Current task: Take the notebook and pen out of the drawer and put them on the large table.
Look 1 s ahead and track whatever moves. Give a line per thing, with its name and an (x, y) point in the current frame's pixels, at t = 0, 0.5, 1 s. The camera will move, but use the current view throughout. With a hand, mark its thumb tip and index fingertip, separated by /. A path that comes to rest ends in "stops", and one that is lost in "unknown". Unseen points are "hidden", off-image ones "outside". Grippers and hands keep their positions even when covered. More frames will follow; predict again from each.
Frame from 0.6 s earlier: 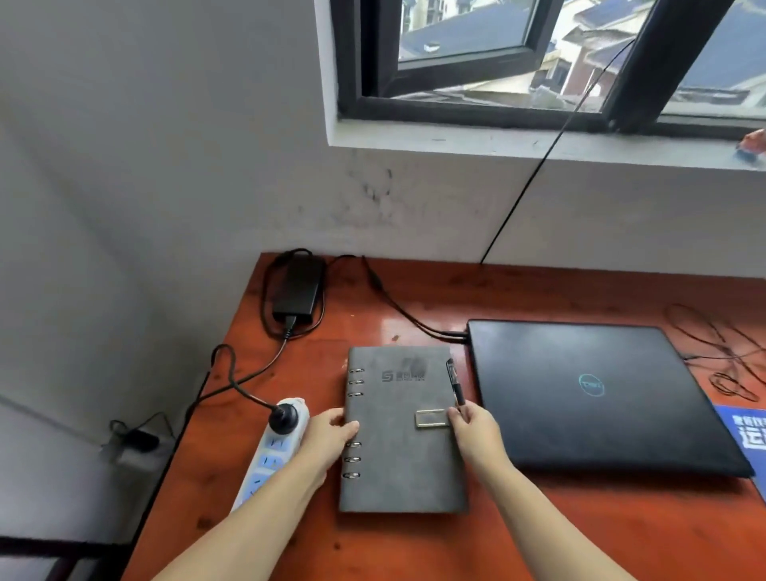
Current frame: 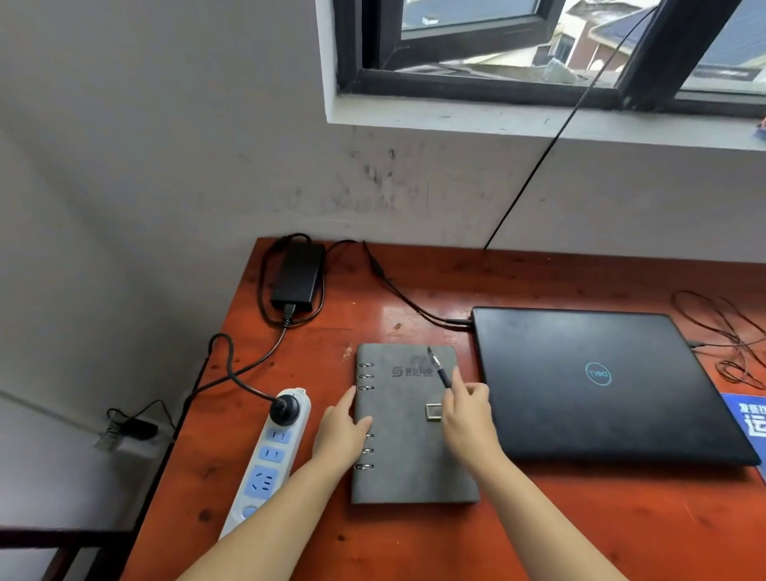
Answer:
black pen: (449, 386) (405, 410) (409, 414)
right hand: (446, 392)/(450, 370) (408, 404)/(407, 400) (433, 399)/(429, 393)

